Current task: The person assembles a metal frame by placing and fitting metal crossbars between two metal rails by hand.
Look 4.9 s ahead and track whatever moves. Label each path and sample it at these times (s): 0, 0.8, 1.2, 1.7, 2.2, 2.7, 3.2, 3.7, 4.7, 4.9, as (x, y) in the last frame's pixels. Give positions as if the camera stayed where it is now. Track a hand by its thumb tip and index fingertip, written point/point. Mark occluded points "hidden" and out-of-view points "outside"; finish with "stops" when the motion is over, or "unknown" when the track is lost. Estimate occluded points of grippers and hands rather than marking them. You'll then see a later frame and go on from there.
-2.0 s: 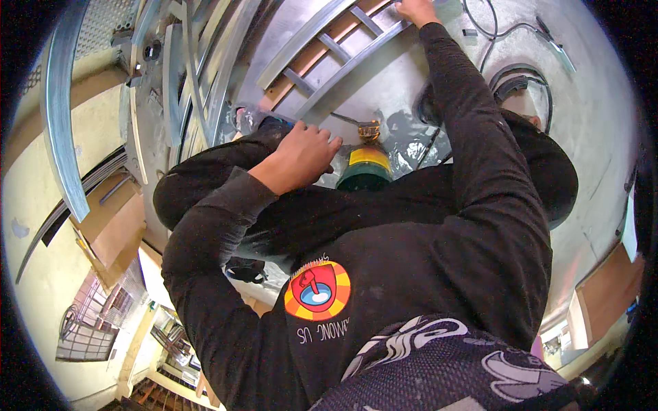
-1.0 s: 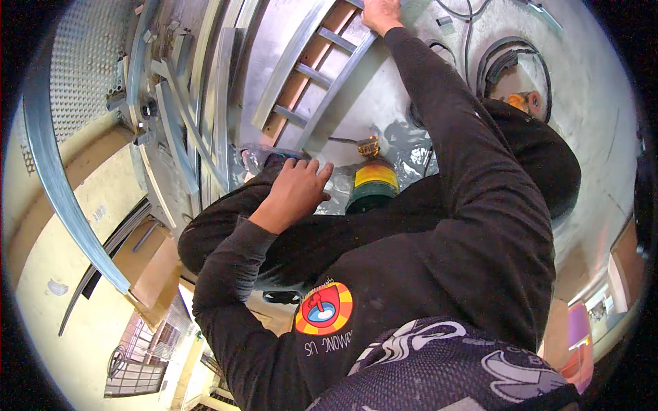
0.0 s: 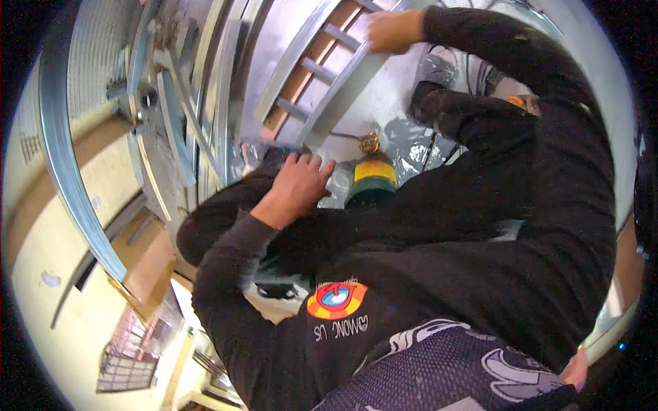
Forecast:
left hand: (324, 194)/(329, 162) (320, 194)/(323, 161) (315, 195)/(320, 160) (312, 193)/(315, 159) (310, 190)/(313, 157) (309, 187)/(313, 155) (310, 184)/(314, 150) stops
right hand: (385, 47)/(382, 45) (444, 56)/(438, 45) (421, 43)/(415, 33) (384, 18)/(379, 9) (367, 16)/(358, 1) (367, 15)/outside (364, 15)/outside (367, 13)/outside outside outside

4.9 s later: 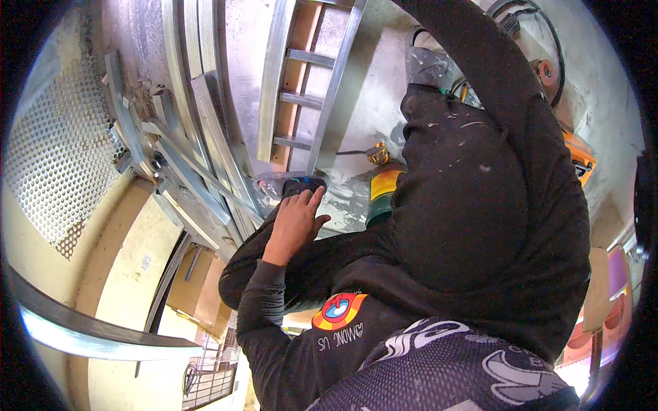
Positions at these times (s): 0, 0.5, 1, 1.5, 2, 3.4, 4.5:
right hand: outside outside outside (326, 7)/outside unknown

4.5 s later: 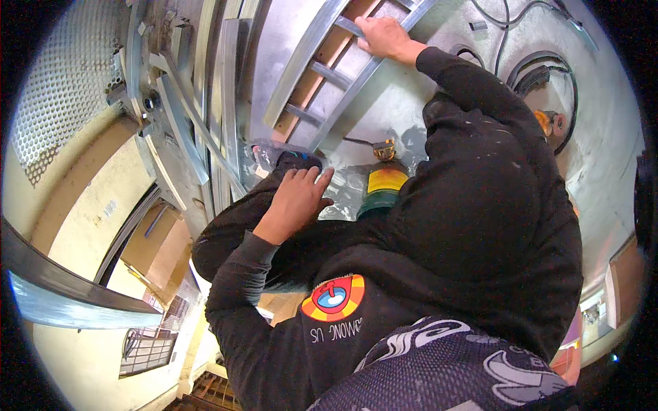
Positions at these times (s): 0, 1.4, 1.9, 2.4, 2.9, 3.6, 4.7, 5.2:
short metal crossbar: (331, 75) (331, 75) (331, 75) (331, 75) (331, 75) (325, 65) (348, 55) (343, 55)
short metal crossbar: (354, 29) (357, 26) (356, 24) (357, 58) stops
left hand: (329, 202)/(331, 168) (331, 203)/(332, 170) (330, 204)/(331, 170) (331, 194)/(331, 164) (339, 101)/(327, 96) (340, 66)/(327, 70) (360, 57)/(350, 56) (357, 58)/(346, 58)
right hand: (360, 40)/(364, 26) (368, 35)/(373, 23) (367, 34)/(373, 23) (432, 44)/(432, 32) (525, 245)/(536, 225) (391, 232)/(392, 219) (395, 230)/(395, 215) (392, 228)/(396, 215)

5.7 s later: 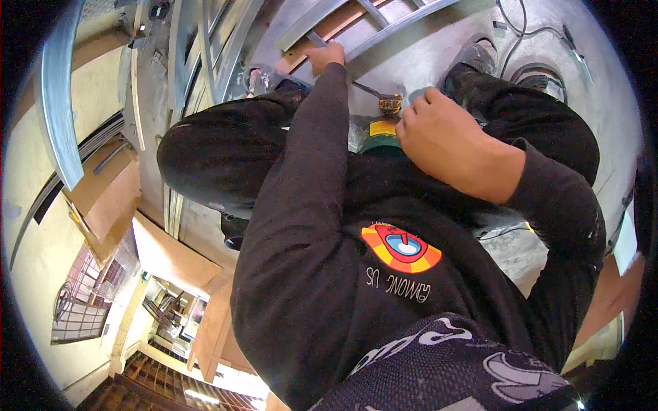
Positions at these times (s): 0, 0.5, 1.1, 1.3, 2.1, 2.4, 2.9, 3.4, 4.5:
short metal crossbar: (320, 43) (327, 36) (328, 37) (326, 37) (325, 37) (326, 37) (328, 35) (334, 39) (331, 44)
left hand: (329, 45)/(311, 51) (342, 36)/(330, 42) (341, 38)/(329, 43) (340, 39)/(325, 44) (340, 37)/(322, 44) (340, 37)/(321, 44) (340, 38)/(324, 43) (345, 40)/(313, 41) (425, 379)/(463, 385)
right hand: (419, 141)/(421, 132) (418, 135)/(419, 126) (416, 133)/(418, 124) (415, 133)/(418, 125) (417, 132)/(417, 124) (414, 133)/(418, 124) (419, 134)/(421, 128) (410, 166)/(409, 150) (408, 154)/(406, 146)

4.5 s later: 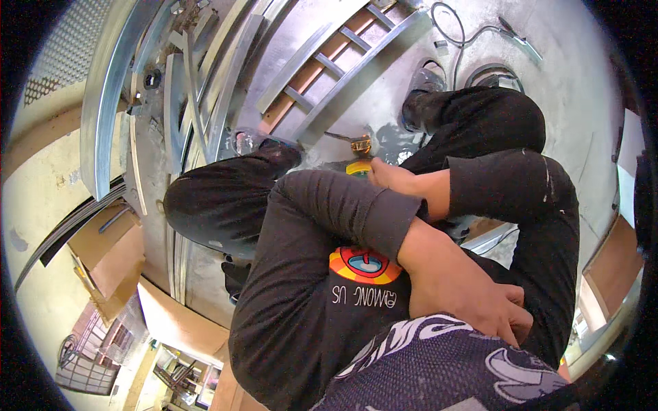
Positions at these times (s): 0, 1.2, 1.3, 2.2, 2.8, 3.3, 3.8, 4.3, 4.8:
left hand: (430, 363)/(474, 361) (336, 37)/(309, 26) stops
right hand: (382, 182)/(379, 176) (379, 211)/(370, 195) (378, 208)/(370, 191) (370, 198)/(362, 177) stops

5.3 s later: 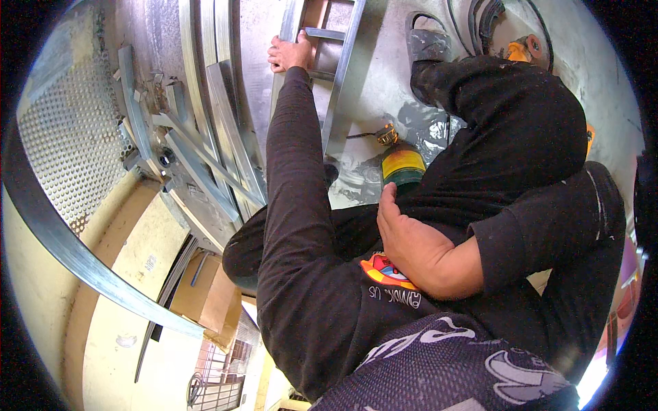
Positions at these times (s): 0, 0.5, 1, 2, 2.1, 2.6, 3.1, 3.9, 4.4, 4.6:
short metal crossbar: outside outside outside outside outside outside outside (349, 1) hidden hidden
left hand: (305, 32)/(273, 39) (303, 30)/(271, 39) (308, 34)/(273, 45) (308, 42)/(274, 53) stops
right hand: (406, 233)/(394, 208) (415, 252)/(398, 222) outside outside outside outside outside outside stops

